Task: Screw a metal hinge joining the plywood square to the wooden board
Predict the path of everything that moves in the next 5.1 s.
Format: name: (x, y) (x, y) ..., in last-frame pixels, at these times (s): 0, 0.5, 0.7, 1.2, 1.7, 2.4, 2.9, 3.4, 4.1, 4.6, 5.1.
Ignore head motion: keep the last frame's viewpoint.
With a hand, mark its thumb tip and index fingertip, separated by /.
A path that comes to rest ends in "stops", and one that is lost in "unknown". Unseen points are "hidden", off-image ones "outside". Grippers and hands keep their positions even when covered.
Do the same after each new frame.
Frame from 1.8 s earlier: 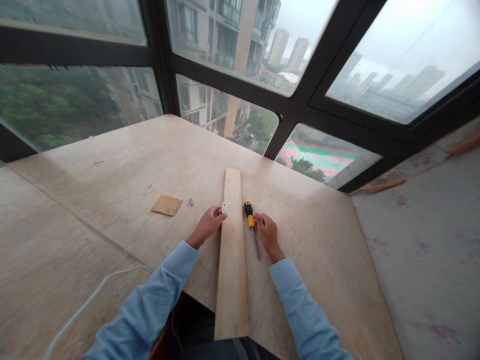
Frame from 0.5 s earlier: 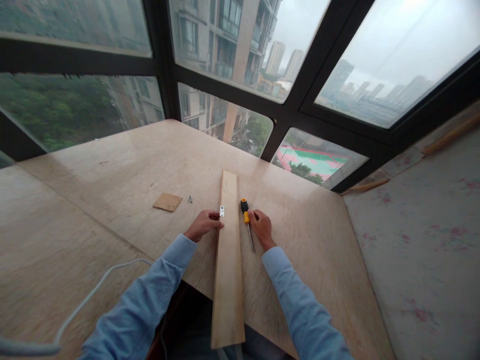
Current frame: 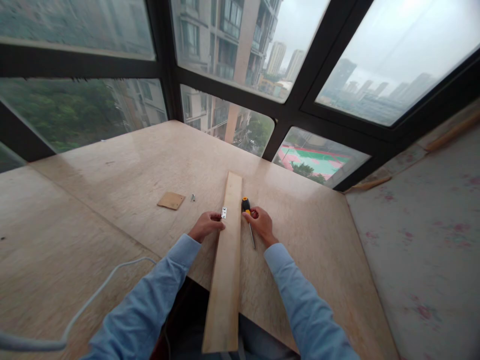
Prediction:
yellow and black screwdriver: (248, 216) (251, 214) (252, 214) (258, 197) (246, 197) (244, 199) stops
left hand: (224, 228)/(227, 221) (226, 228)/(225, 219) (226, 226)/(224, 219) (227, 218)/(224, 219) (226, 214)/(224, 218) stops
right hand: (245, 213)/(249, 215) (246, 213)/(249, 214) (249, 209)/(250, 214) (255, 198)/(262, 191) (240, 201)/(247, 192) (238, 204)/(245, 196) (238, 202)/(244, 189) (238, 201)/(249, 181) (232, 203)/(242, 188) stops

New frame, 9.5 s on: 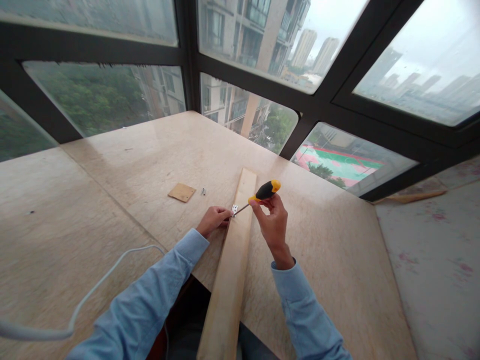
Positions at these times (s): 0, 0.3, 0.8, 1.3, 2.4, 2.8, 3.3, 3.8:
yellow and black screwdriver: (258, 196) (259, 198) (260, 199) (260, 198) (264, 198) (269, 205) (262, 217) (252, 221)
right hand: (252, 202)/(259, 194) (252, 202)/(261, 194) (250, 202)/(259, 191) (252, 202)/(262, 185) (259, 201)/(271, 182) (262, 202)/(269, 192) (257, 213)/(263, 205) (253, 205)/(254, 201)

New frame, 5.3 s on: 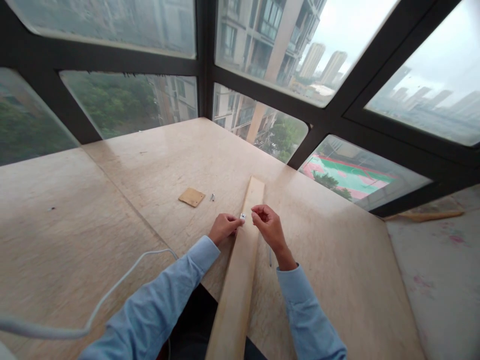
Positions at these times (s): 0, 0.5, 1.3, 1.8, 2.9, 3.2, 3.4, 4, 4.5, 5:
small metal screw: (252, 212) (222, 201) (211, 207) stops
small metal screw: hidden hidden hidden hidden (243, 216) (243, 216) (243, 216) (243, 216) (247, 201) (213, 200)
right hand: (252, 213)/(251, 211) (223, 200)/(220, 201) (242, 193)/(242, 203) (245, 213)/(246, 218) (246, 216)/(245, 218) (246, 216)/(244, 219) (246, 216)/(244, 218) (245, 216)/(244, 218) (251, 203)/(248, 203) (217, 204)/(213, 204)

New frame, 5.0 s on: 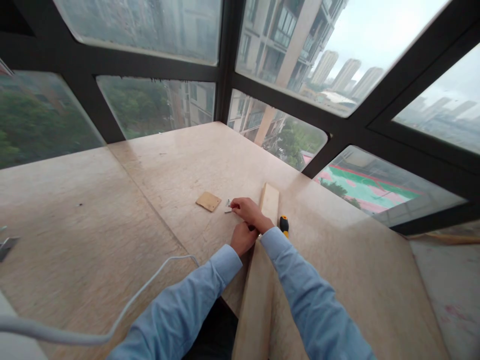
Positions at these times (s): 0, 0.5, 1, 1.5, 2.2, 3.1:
long wooden board: (261, 268) (261, 268) (259, 276) (253, 269) (228, 215) (226, 220)
right hand: (234, 209)/(229, 209) (270, 237)/(269, 230) (238, 284)/(259, 250) (234, 270)/(254, 240) (209, 229)/(224, 213) (315, 272)/(307, 265)

